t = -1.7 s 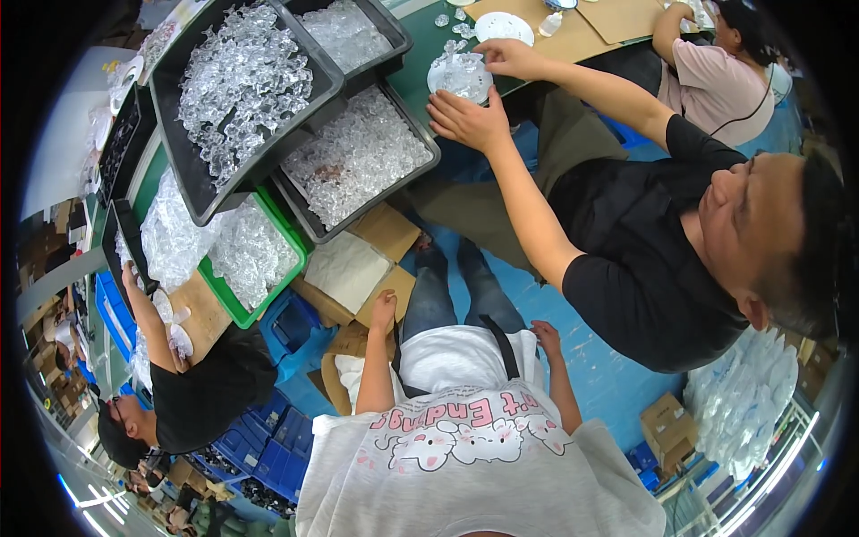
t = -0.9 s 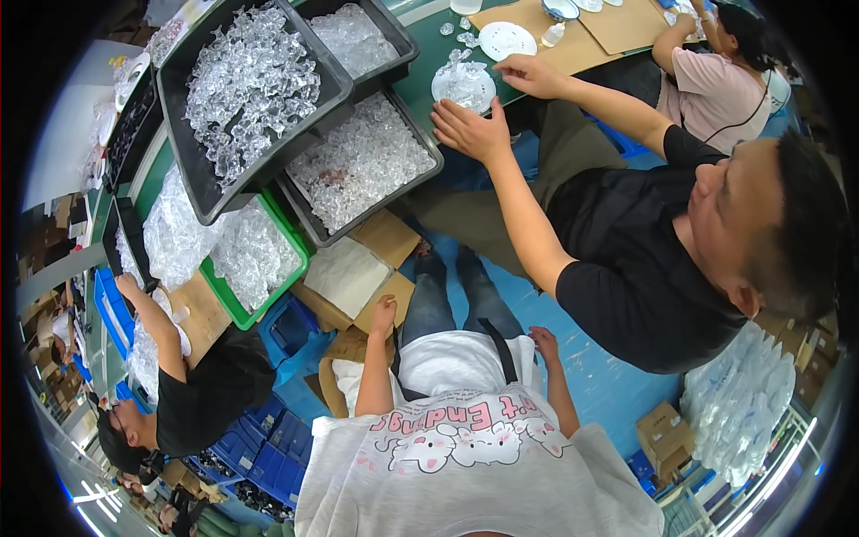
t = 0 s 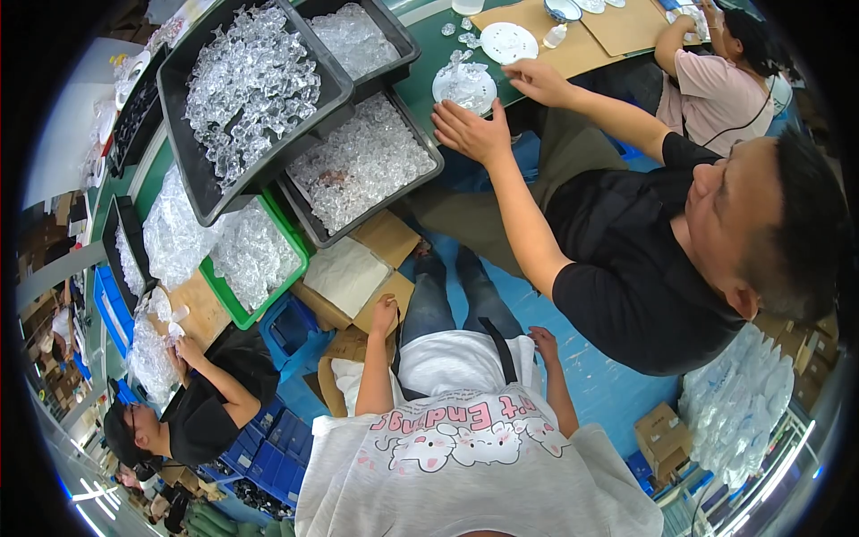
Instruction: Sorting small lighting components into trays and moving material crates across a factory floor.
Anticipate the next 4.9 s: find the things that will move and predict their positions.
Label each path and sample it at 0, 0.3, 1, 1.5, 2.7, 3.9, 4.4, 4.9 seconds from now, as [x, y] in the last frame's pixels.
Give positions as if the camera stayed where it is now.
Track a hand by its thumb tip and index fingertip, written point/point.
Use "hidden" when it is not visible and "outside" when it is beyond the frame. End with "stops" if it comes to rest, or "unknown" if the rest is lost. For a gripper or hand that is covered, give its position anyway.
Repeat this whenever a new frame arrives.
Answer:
right hand: [535, 333]/[531, 328] [535, 332]/[532, 328] [534, 332]/[531, 328] [534, 331]/[531, 327] [534, 301]/[531, 297] [539, 331]/[536, 327] stops

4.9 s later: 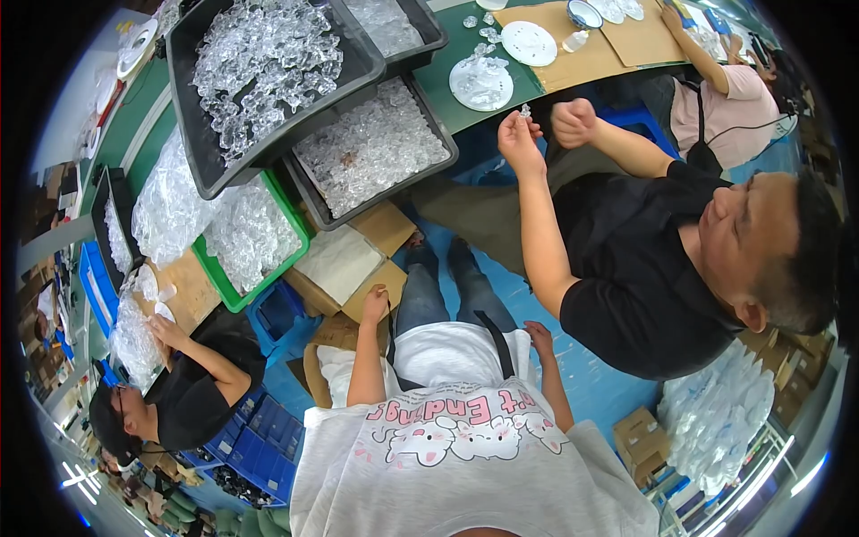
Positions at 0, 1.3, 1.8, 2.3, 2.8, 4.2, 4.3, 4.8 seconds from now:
right hand: [529, 328]/[526, 323] [528, 328]/[525, 323] [528, 328]/[524, 323] [526, 332]/[523, 327] [519, 343]/[515, 339] [510, 335]/[506, 331] stops

